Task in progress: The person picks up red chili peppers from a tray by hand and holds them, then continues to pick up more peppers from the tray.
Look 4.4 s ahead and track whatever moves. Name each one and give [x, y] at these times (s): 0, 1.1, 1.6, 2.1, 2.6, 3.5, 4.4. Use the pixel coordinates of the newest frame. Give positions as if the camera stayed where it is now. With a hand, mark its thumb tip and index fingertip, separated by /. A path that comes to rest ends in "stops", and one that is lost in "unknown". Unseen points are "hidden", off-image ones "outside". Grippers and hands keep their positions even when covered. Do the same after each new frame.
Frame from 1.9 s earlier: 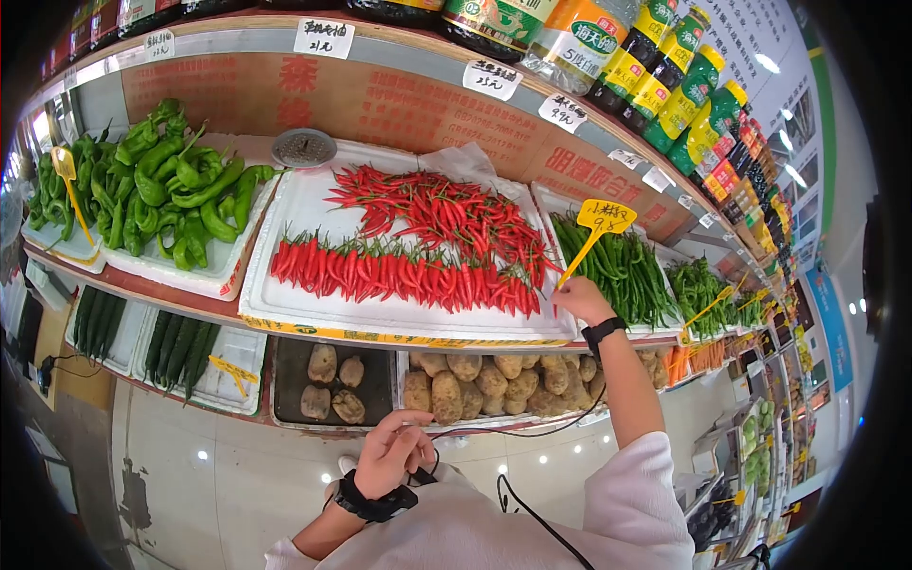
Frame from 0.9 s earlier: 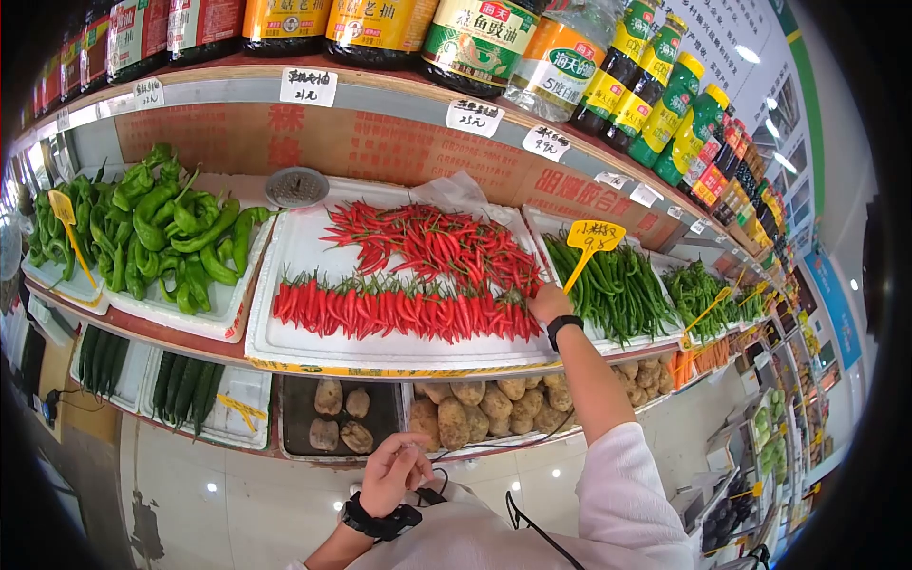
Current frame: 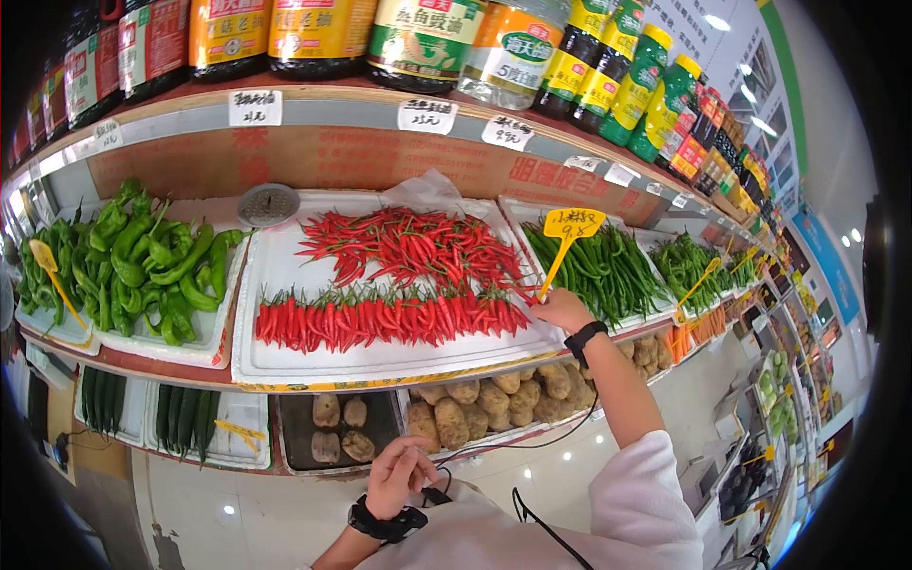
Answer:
small bunch of red chili peppers: [527, 298] [540, 373] [501, 396] [465, 405] [467, 412] [509, 407] [487, 408]
red chili pepper: hidden [559, 320] [556, 322] [554, 324] [551, 325] [533, 379] [530, 311]
left hand: [411, 449]/[428, 444] [547, 372]/[546, 360] [507, 387]/[517, 393] [469, 399]/[481, 395] [476, 404]/[484, 405] [500, 397]/[504, 387] [496, 409]/[496, 400]
right hand: [533, 310]/[546, 314] [548, 387]/[547, 374] [530, 333]/[536, 320] [536, 327]/[540, 316] [558, 330]/[562, 327] [533, 405]/[525, 389] [545, 319]/[541, 316]

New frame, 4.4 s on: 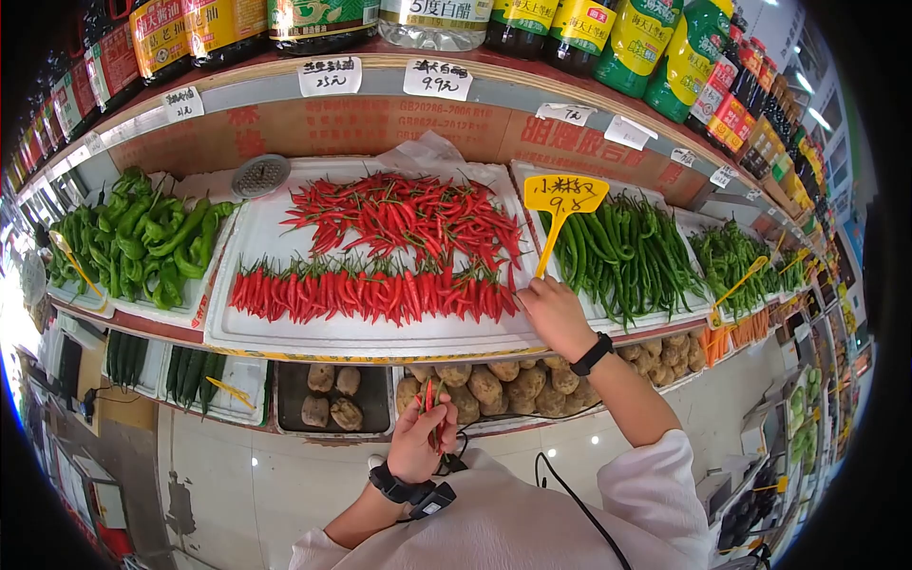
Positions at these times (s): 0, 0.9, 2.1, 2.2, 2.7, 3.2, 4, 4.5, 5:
small bunch of red chili peppers: [430, 406] [426, 410] [420, 408] [418, 409] [424, 411] [435, 411] [452, 412] [457, 405] [444, 409]
right hand: [532, 308]/[529, 304] [535, 265]/[536, 260] [532, 271]/[532, 264] [531, 276]/[531, 267] [527, 300]/[530, 299] [519, 293]/[527, 292] [466, 421]/[457, 405] [470, 396]/[466, 390] [517, 276]/[524, 277]

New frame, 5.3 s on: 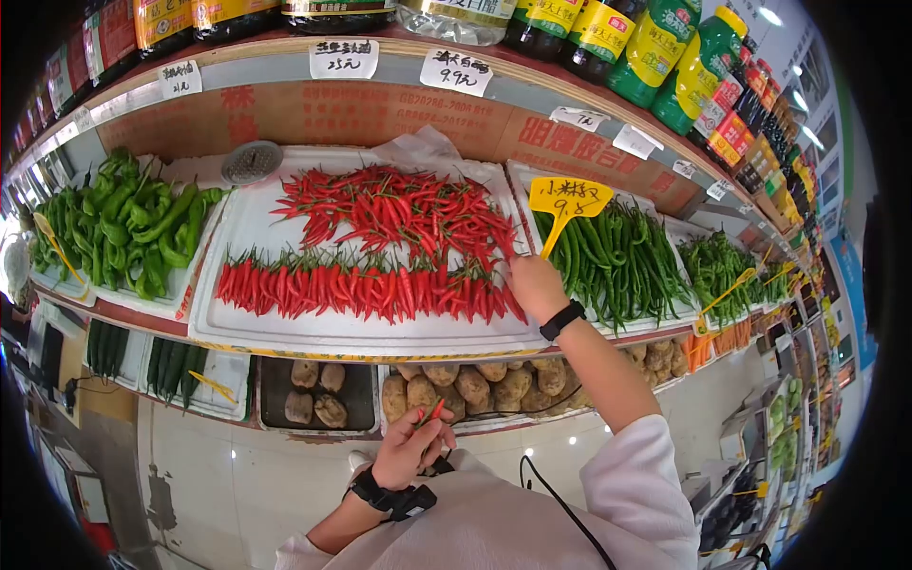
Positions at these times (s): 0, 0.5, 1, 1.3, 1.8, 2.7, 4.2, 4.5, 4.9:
red chili pepper: hidden hidden [521, 279] [519, 294] [514, 305] hidden hidden hidden hidden
left hand: [434, 421]/[448, 415] [451, 422]/[440, 382] [435, 419]/[441, 393] [436, 424]/[449, 404] [447, 428]/[444, 391] [425, 434]/[431, 396] [425, 441]/[425, 423] [388, 440]/[397, 411] [443, 434]/[427, 407]
right hand: [511, 274]/[517, 275] [453, 417]/[448, 410] [531, 295]/[539, 291] [525, 299]/[530, 294] [494, 358]/[500, 350] [454, 448]/[444, 436] [497, 342]/[488, 344] [416, 458]/[414, 444] [446, 425]/[441, 413]

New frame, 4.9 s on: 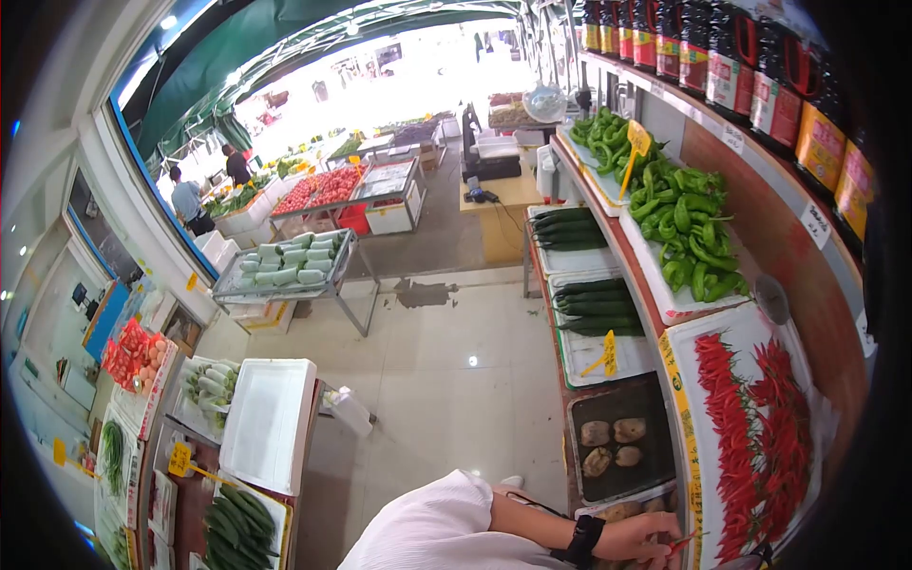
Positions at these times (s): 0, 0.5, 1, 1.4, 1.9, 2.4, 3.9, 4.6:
red chili pepper: [678, 544] [703, 563] [748, 552] hidden hidden hidden hidden hidden
left hand: [664, 553]/[683, 535] [707, 562]/[720, 548] [740, 566]/[749, 553] unknown
right hand: [659, 555]/[659, 550] outside outside outside outside unknown

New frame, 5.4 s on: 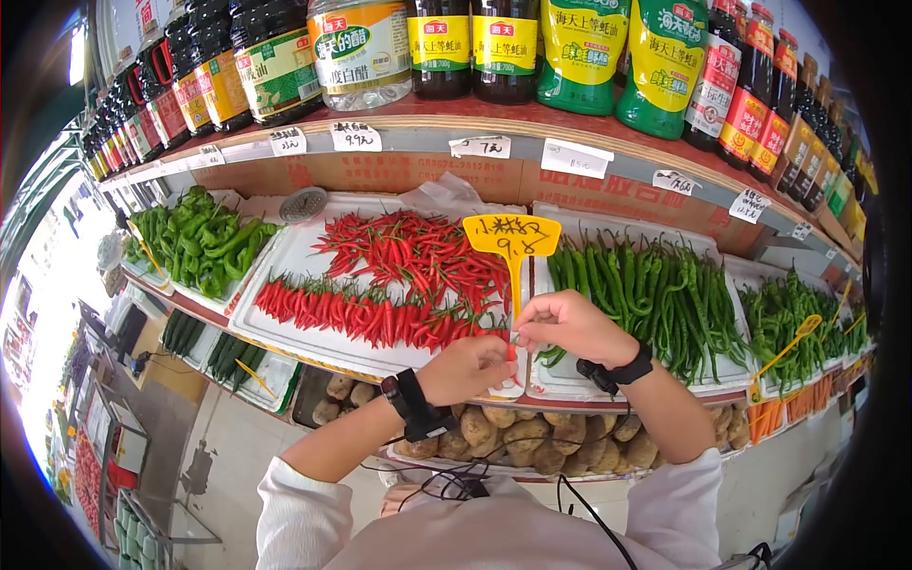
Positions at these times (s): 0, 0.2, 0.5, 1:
red chili pepper: [512, 352] [492, 350] [499, 319] hidden
left hand: [513, 371]/[511, 367] [494, 363]/[490, 360] [503, 329]/[491, 330] [517, 332]/[506, 315]
right hand: [522, 333]/[516, 333] [532, 315]/[528, 315] [522, 264]/[517, 251] [492, 275]/[492, 263]

